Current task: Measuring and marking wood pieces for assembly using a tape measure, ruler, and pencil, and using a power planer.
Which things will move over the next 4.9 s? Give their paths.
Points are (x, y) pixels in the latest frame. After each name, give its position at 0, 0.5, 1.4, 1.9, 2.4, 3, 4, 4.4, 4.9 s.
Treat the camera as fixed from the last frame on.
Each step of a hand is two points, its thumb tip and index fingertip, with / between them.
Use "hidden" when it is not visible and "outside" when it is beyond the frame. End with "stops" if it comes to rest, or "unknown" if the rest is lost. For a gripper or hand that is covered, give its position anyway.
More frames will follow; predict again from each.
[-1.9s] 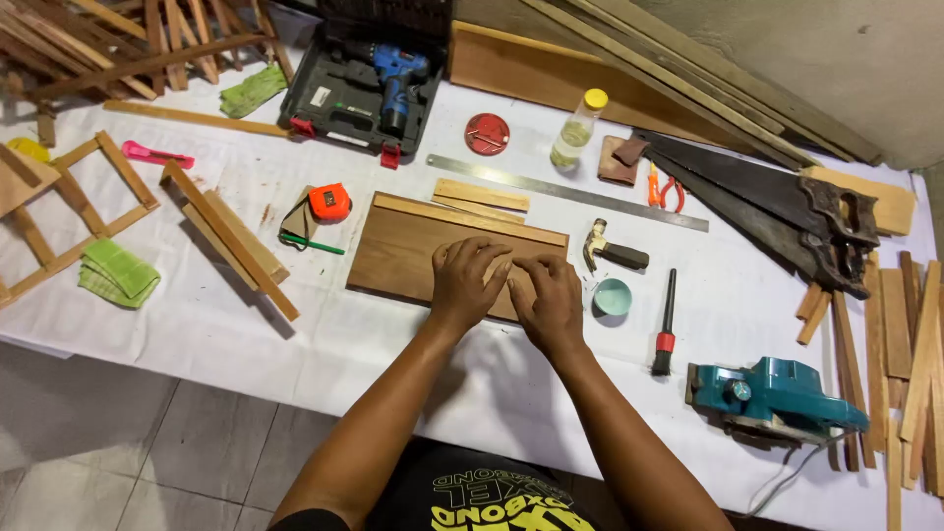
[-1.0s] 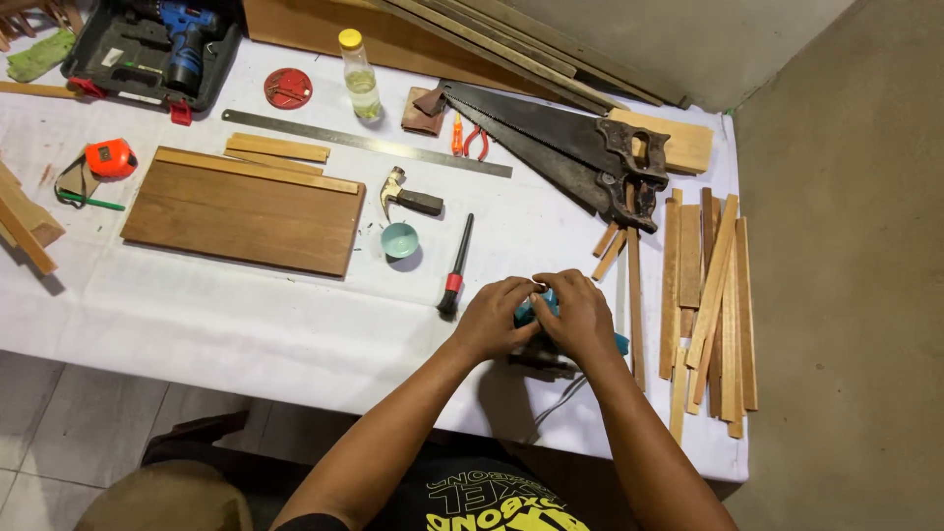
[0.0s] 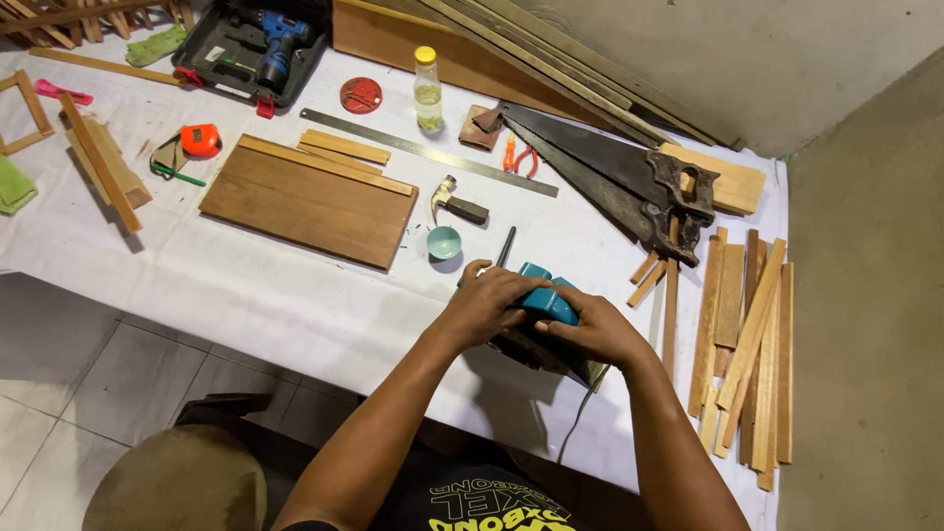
teal power planer: (543, 316) (368, 259) (154, 185) (56, 160) (42, 141) (28, 104) (34, 179) (44, 184) (22, 140)
left hand: (524, 317)/(547, 283) (352, 262)/(371, 221) (111, 130)/(161, 146) (16, 104)/(68, 129) (7, 99)/(47, 125) outside/(31, 82) outside/(38, 157) (9, 145)/(48, 166) outside/(29, 120)
right hand: (539, 329)/(542, 295) (368, 268)/(377, 239) (167, 189)/(189, 166) (61, 163)/(97, 143) (50, 161)/(79, 140) (39, 120)/(67, 107) (36, 192)/(72, 169) (52, 201)/(78, 181) (29, 154)/(57, 135)

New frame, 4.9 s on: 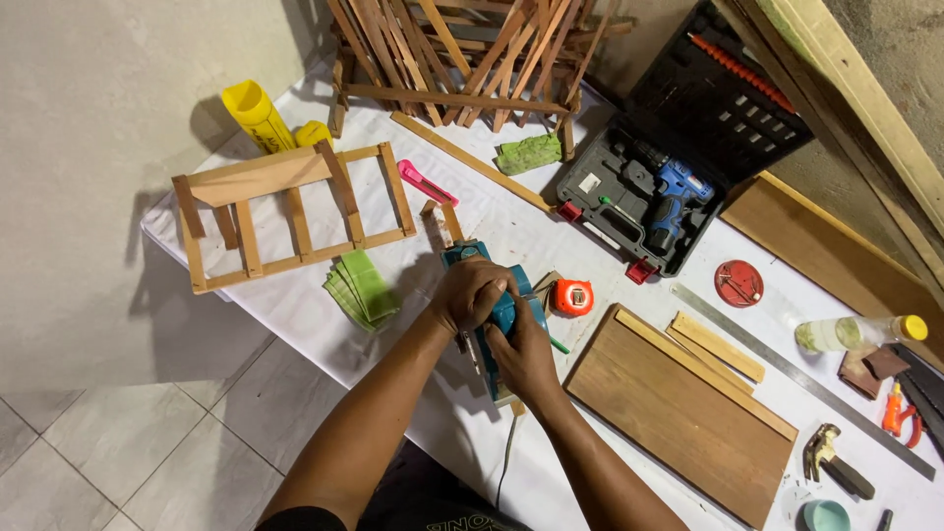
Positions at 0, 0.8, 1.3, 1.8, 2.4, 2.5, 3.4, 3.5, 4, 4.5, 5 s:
teal power planer: (493, 313) (493, 291) (521, 392) (504, 370) (480, 290) (479, 280) (571, 375) (610, 408) outside outside outside
left hand: (506, 283)/(507, 293) (517, 252)/(514, 266) (550, 383)/(546, 390) (525, 362)/(523, 367) (489, 253)/(492, 267) (486, 239)/(490, 254) (639, 358)/(624, 367) (694, 402)/(672, 408) outside outside outside
right hand: (491, 327)/(504, 295) (494, 296)/(505, 280) (526, 424)/(543, 375) (503, 402)/(524, 349) (473, 302)/(491, 277) (470, 287)/(492, 255) (603, 404)/(608, 376) (648, 446)/(653, 411) outside outside outside

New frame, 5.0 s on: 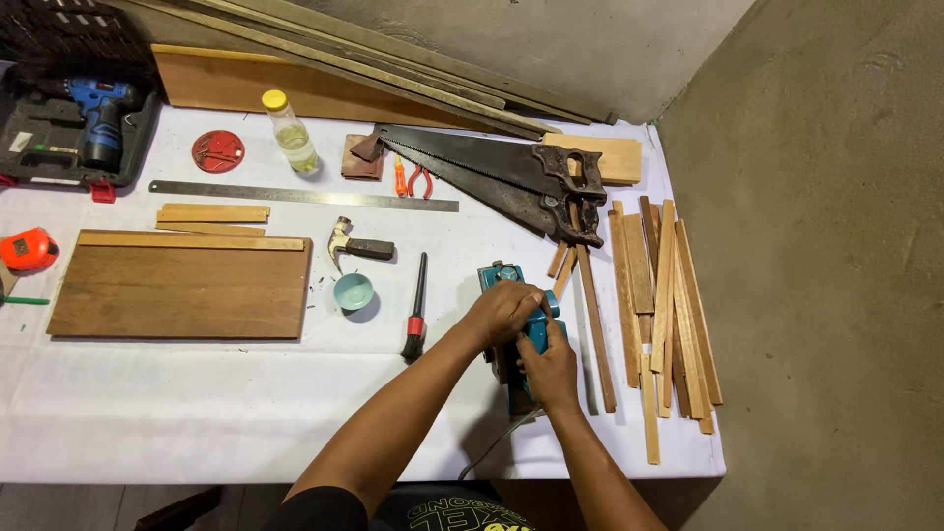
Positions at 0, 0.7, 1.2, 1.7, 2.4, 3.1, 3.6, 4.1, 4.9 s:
orange tape measure: (27, 249) (27, 249) (27, 249) (27, 249) (27, 249) outside outside (4, 219) outside
folded tan sandpaper: (6, 280) (6, 280) (6, 280) (6, 280) (6, 280) (6, 280) (6, 280) outside outside
left hand: (537, 294)/(541, 313) (551, 304)/(555, 316) (383, 286)/(392, 282) (113, 293)/(135, 285) outside outside outside outside outside
right hand: (517, 335)/(535, 311) (522, 338)/(540, 325) (380, 307)/(394, 280) (127, 315)/(132, 285) outside outside outside outside outside

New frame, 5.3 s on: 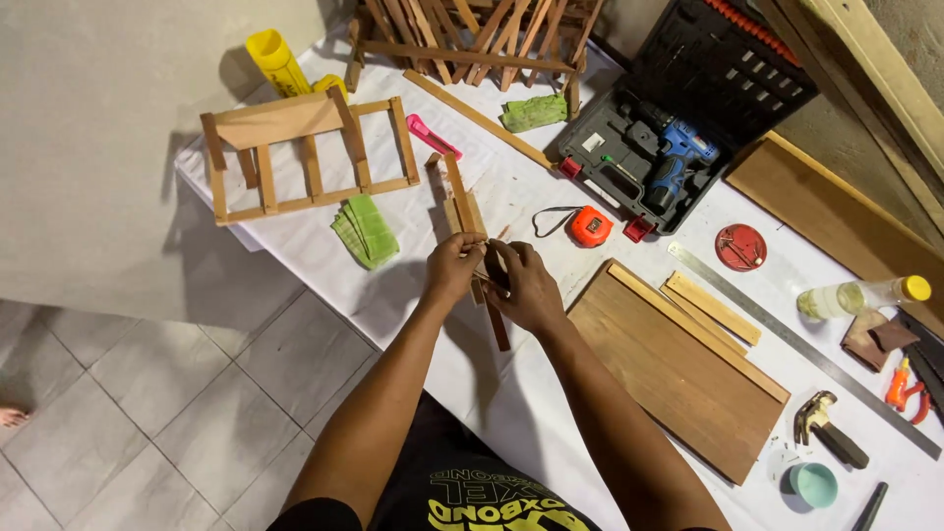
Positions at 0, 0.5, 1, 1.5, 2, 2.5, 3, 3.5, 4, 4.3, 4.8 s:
folded tan sandpaper: (491, 263) (487, 299) (486, 299) (492, 270) (473, 215) (480, 233) (473, 226) (462, 214) (471, 260) (454, 200) (468, 249)
long thin wood strip: (475, 248) (478, 245) (478, 241) (480, 249) (483, 250) (491, 270) (494, 272) (492, 277) stops
left hand: (483, 246)/(482, 238) (495, 309)/(468, 302) (491, 310)/(474, 297) (483, 297)/(482, 261) (467, 240)/(461, 203) (487, 286)/(468, 228) (495, 287)/(455, 218) (497, 287)/(442, 228) (493, 295)/(446, 249) (493, 292)/(446, 246) (492, 296)/(449, 237)
right hand: (489, 288)/(494, 240) (506, 313)/(488, 289) (505, 319)/(485, 293) (496, 297)/(485, 270) (474, 237)/(466, 213) (488, 263)/(473, 235) (486, 277)/(472, 229) (480, 236)/(467, 210) (486, 289)/(470, 261) (470, 215)/(458, 196) (484, 279)/(468, 250)

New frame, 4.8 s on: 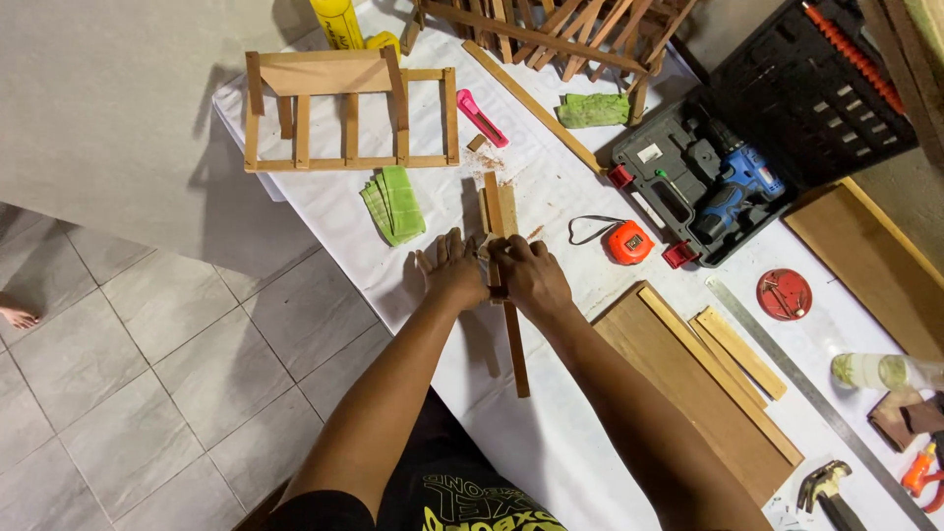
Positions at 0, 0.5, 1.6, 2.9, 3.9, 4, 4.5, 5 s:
folded tan sandpaper: (491, 248) (489, 195) (487, 191) (487, 244) (533, 246) (532, 240) (514, 229) (513, 231)
long thin wood strip: (507, 285) (508, 278) (505, 284) (488, 271) (484, 264) (482, 261) (484, 250) (489, 250)
left hand: (504, 301)/(474, 232) (509, 291)/(477, 228) (512, 300)/(471, 231) (471, 233)/(501, 230) (527, 227)/(529, 192) (528, 229)/(532, 192) (521, 207)/(525, 187) (520, 206)/(533, 185)
right hand: (502, 284)/(491, 249) (498, 224)/(493, 193) (499, 211)/(491, 188) (483, 266)/(488, 237) (526, 245)/(529, 250) (523, 239)/(522, 238) (504, 222)/(529, 226) (500, 234)/(530, 224)

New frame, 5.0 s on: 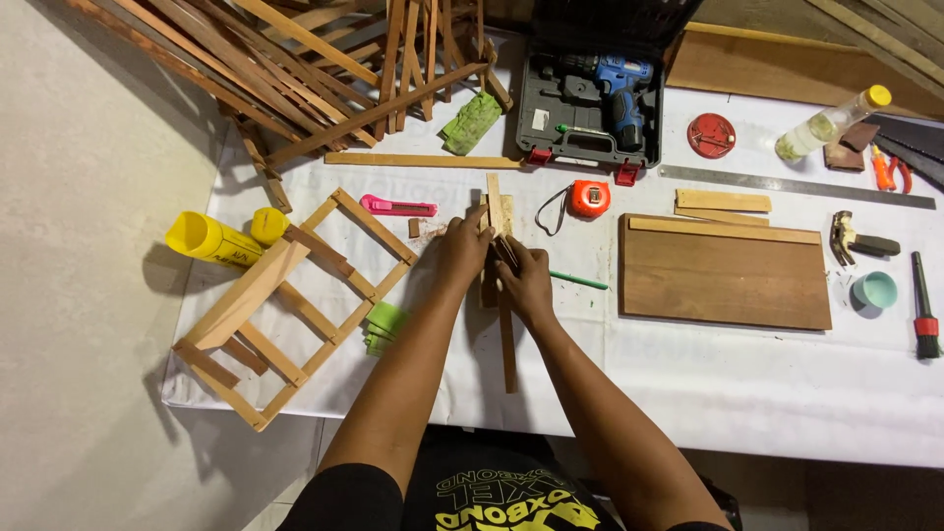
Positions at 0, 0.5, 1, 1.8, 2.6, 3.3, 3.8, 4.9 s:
folded tan sandpaper: (504, 254) (497, 256) (497, 265) (486, 221) (487, 195) (488, 260) (482, 169) (476, 217)
long thin wood strip: (501, 283) (493, 282) (494, 266) (493, 227) stops
left hand: (492, 230)/(484, 206) (482, 236)/(483, 202) (491, 288)/(492, 252) (485, 280)/(485, 217) (506, 282)/(457, 228) (501, 284)/(459, 236) (503, 281)/(456, 229) (488, 288)/(457, 238)
right hand: (499, 265)/(511, 236) (502, 271)/(499, 249) (508, 288)/(493, 262) (501, 257)/(489, 225) (511, 222)/(498, 193) (516, 283)/(499, 260) (504, 196)/(492, 170) (502, 261)/(487, 218)

